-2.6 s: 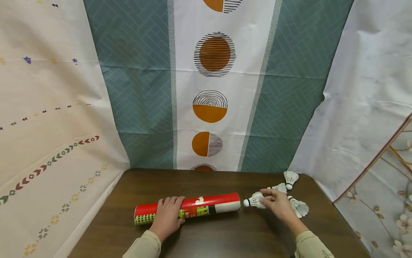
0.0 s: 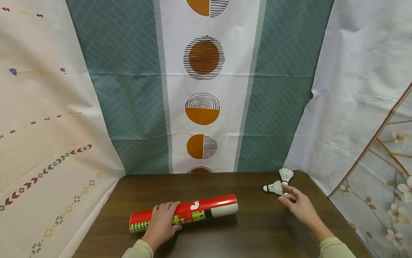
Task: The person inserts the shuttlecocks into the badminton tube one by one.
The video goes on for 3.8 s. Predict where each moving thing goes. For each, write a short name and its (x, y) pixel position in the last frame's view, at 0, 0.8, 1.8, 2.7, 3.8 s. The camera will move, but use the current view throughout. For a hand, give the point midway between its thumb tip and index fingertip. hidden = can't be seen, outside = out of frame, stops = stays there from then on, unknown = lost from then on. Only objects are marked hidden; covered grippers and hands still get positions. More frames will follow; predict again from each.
white feather shuttlecock: (295, 203) (294, 200) (247, 203) hidden hidden
right hand: (278, 193) (296, 195) (244, 196) (240, 199) (285, 186)

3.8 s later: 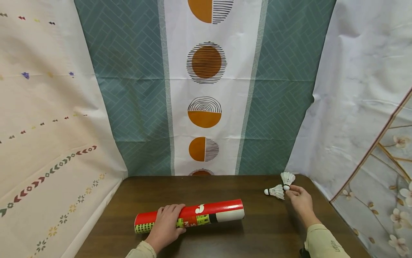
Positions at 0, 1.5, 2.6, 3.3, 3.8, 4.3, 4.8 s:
right hand: (287, 190) (275, 190) (236, 201) (252, 194) (285, 186) (280, 189) (277, 191)

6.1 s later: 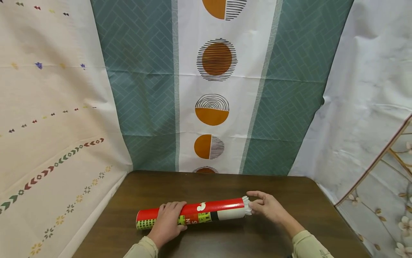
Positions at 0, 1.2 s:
red badminton tube: (191, 214) (185, 206)

